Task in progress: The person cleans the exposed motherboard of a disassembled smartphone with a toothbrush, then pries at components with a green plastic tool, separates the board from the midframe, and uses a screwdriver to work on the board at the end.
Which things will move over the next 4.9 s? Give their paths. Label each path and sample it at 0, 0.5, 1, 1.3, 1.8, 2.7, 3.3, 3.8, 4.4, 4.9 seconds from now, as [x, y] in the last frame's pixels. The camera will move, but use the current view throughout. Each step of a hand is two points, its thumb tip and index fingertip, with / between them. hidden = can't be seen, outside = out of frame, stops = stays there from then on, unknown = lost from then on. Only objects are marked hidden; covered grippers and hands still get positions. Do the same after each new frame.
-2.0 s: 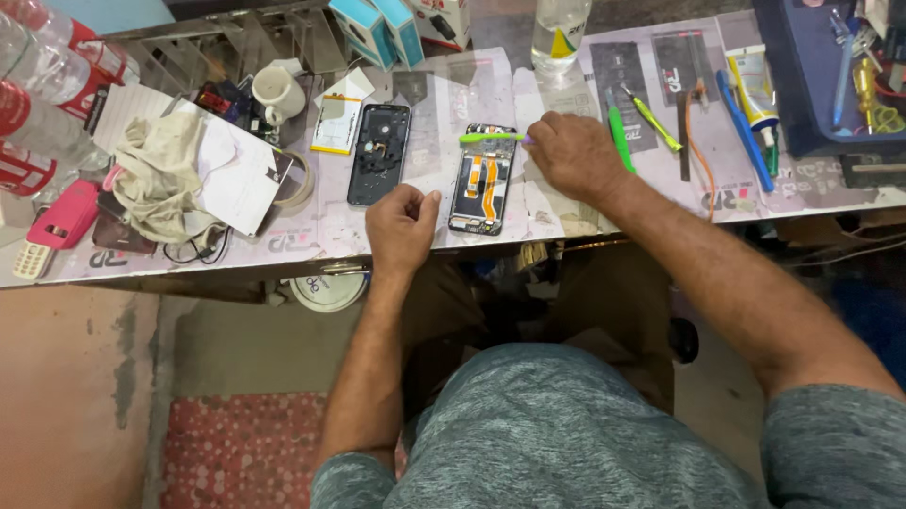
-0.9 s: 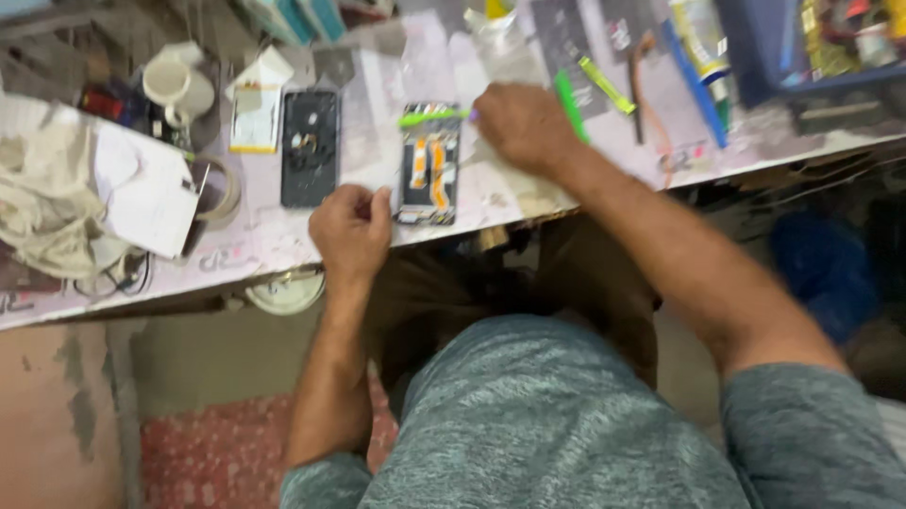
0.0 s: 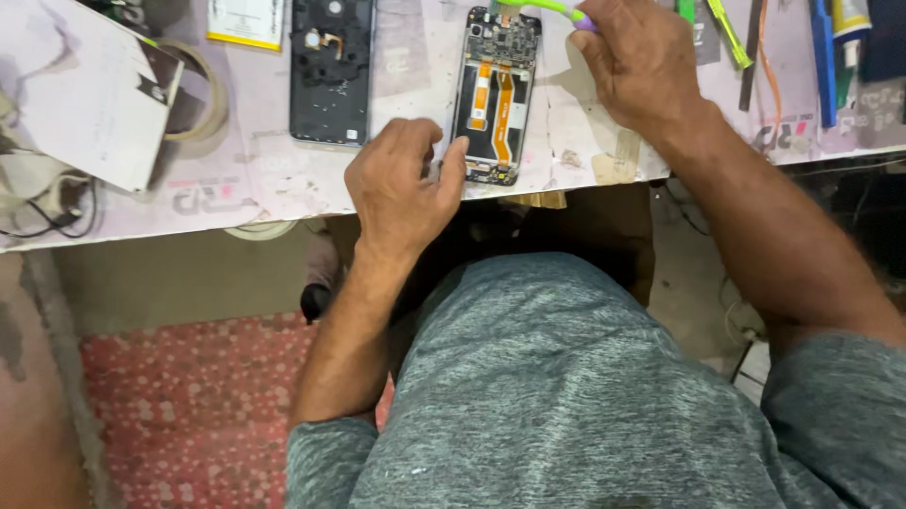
opened smartphone with exposed motherboard and orange flex cables: [495, 96] [500, 83] [502, 86] [503, 84] [502, 81] [500, 95] [510, 118] [500, 125] stops
green and purple toothbrush: [578, 17] [600, 7] outside outside outside outside outside [588, 17] [591, 37] [587, 25]
left hand: [460, 141]/[436, 145] [532, 147]/[469, 58] [538, 150]/[470, 54] [540, 139]/[477, 45] [539, 135]/[476, 44] [498, 182]/[457, 77] [499, 85]/[509, 49] [495, 83]/[533, 67] [498, 97]/[532, 61] [499, 95]/[531, 64]
right hand: [578, 31]/[578, 1] [615, 34]/[609, 7] [581, 20]/outside [584, 8]/outside [587, 4]/outside [529, 48]/[543, 25] [545, 54]/[546, 18] [551, 65]/[558, 34] [612, 45]/[603, 13] [599, 39]/[583, 15]

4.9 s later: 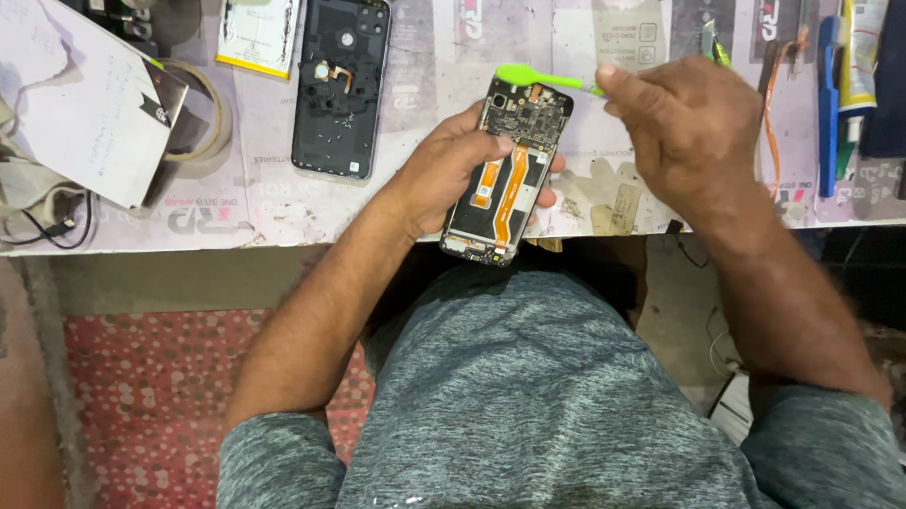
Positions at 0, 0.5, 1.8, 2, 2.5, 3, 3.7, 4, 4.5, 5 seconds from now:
green and purple toothbrush: [597, 89] [575, 118] [599, 145] [595, 145] [616, 146] [597, 109] [588, 94] [636, 110] [638, 101] [644, 55]
left hand: [504, 143]/[539, 113] [500, 174]/[539, 118] [493, 175]/[537, 117] [492, 174]/[535, 116] [493, 174]/[534, 117] [495, 174]/[537, 116] [497, 177]/[541, 123] [497, 176]/[539, 120] [493, 179]/[537, 123] [497, 196]/[551, 141]
right hand: [608, 101]/[594, 82] [596, 123]/[576, 107] [620, 142]/[612, 119] [610, 147]/[599, 121] [644, 140]/[626, 126] [608, 122]/[594, 102] [604, 113]/[600, 84] [635, 121]/[634, 92] [646, 116]/[647, 88] [589, 101]/[587, 70]

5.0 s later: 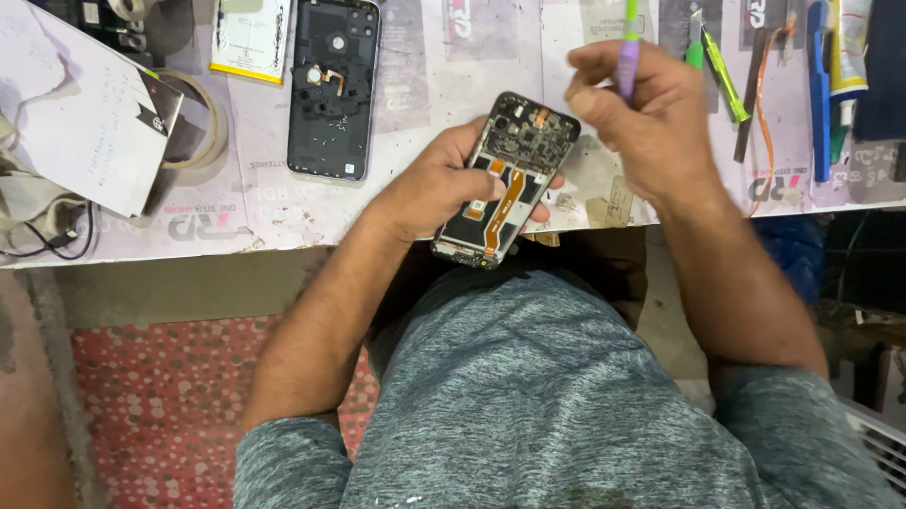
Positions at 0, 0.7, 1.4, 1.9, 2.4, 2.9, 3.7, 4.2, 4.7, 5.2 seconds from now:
opened smartphone with exposed motherboard and orange flex cables: [505, 180] [507, 183] [506, 183] [504, 183] [503, 183] [501, 176] [513, 141] [509, 143] stops
green and purple toothbrush: [630, 45] [572, 52] [558, 48] [548, 61] [546, 57] [615, 66] [590, 14] [610, 34] [606, 102] [587, 98]
left hand: [491, 191]/[542, 135] [498, 200]/[552, 144] [499, 196]/[550, 143] [495, 190]/[544, 138] [491, 192]/[544, 139] [496, 173]/[537, 124] [492, 58]/[510, 55] [497, 56]/[510, 63] [499, 71]/[510, 63] [499, 70]/[513, 61]
right hand: [578, 94]/[575, 63] [533, 109]/[528, 96] [529, 103]/[526, 96] [525, 100]/[527, 97] [524, 104]/[521, 97] [626, 94]/[612, 86] [556, 84]/[558, 54] [609, 76]/[594, 54] [619, 127]/[619, 99] [612, 119]/[604, 85]

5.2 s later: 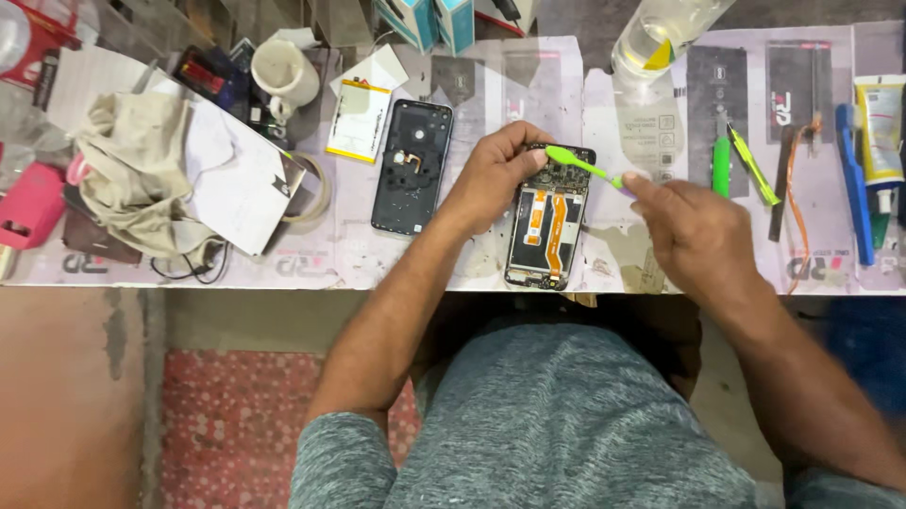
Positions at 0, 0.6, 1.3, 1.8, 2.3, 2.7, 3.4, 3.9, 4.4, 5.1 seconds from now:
green and purple toothbrush: [619, 182] [615, 177] [624, 178] [621, 190] [624, 198] [651, 198] [625, 202] [664, 191] [682, 177] [675, 189]
left hand: [546, 157]/[558, 150] [548, 153]/[561, 145] [528, 179]/[555, 151] [535, 164]/[558, 152] [547, 159]/[562, 150] [547, 182]/[562, 151] [541, 194]/[561, 151] stops
right hand: [642, 200]/[632, 173] [640, 193]/[628, 173] [647, 190]/[634, 172] [653, 186]/[631, 172] [643, 206]/[628, 186] [659, 210]/[645, 197] [649, 213]/[637, 197] [688, 202]/[663, 191] [700, 191]/[691, 177] [687, 200]/[671, 191]

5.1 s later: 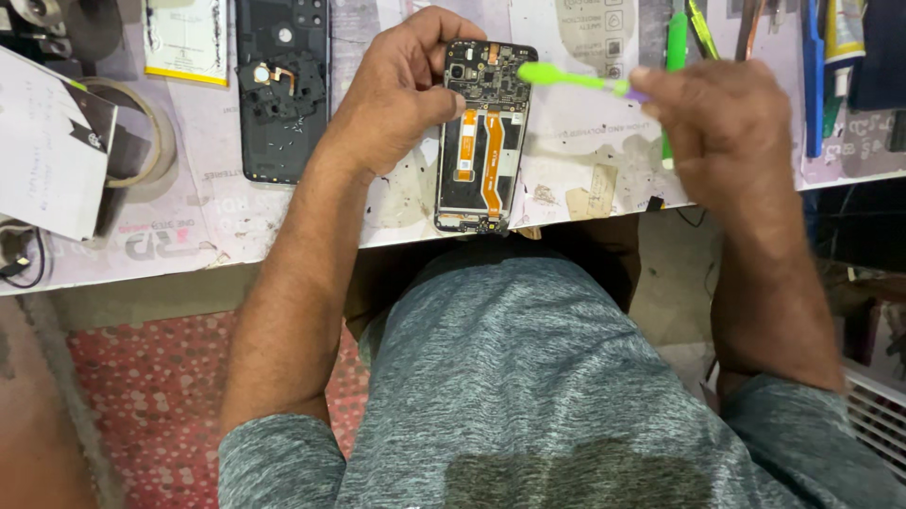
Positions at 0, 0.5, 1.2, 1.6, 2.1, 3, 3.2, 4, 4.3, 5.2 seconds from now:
opened smartphone with exposed motherboard and orange flex cables: [484, 136] [484, 137] [485, 136] [486, 136] [497, 132] [511, 133] stops
green and purple toothbrush: [626, 89] [606, 75] [669, 30] [609, 51] [614, 29] stops
left hand: [458, 104]/[483, 48] [457, 105]/[482, 48] [445, 68]/[481, 43] [453, 109]/[486, 48] [462, 131]/[495, 51] [473, 151]/[513, 91] [472, 151]/[513, 95] [471, 157]/[514, 93] [469, 160]/[516, 88] [475, 151]/[517, 89]
right hand: [641, 102]/[623, 93] [620, 84]/[599, 65] [667, 73]/[664, 36] [600, 100]/[615, 59] [546, 104]/[536, 67] [568, 117]/[556, 64] stops

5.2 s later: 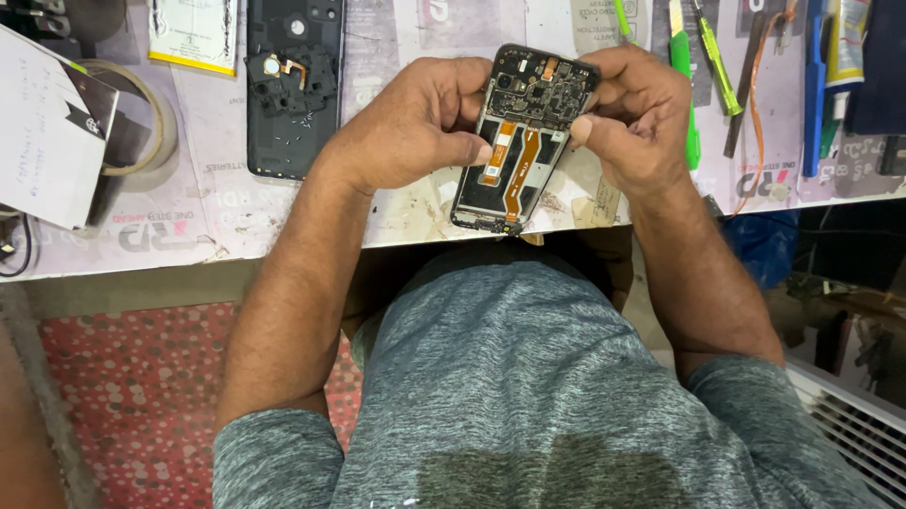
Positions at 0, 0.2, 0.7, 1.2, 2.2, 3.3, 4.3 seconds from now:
right hand: [579, 122]/[572, 75] [578, 123]/[572, 74] [576, 122]/[571, 76] [577, 124]/[572, 76] [577, 124]/[571, 75] [570, 131]/[566, 80] [565, 91]/[557, 76]

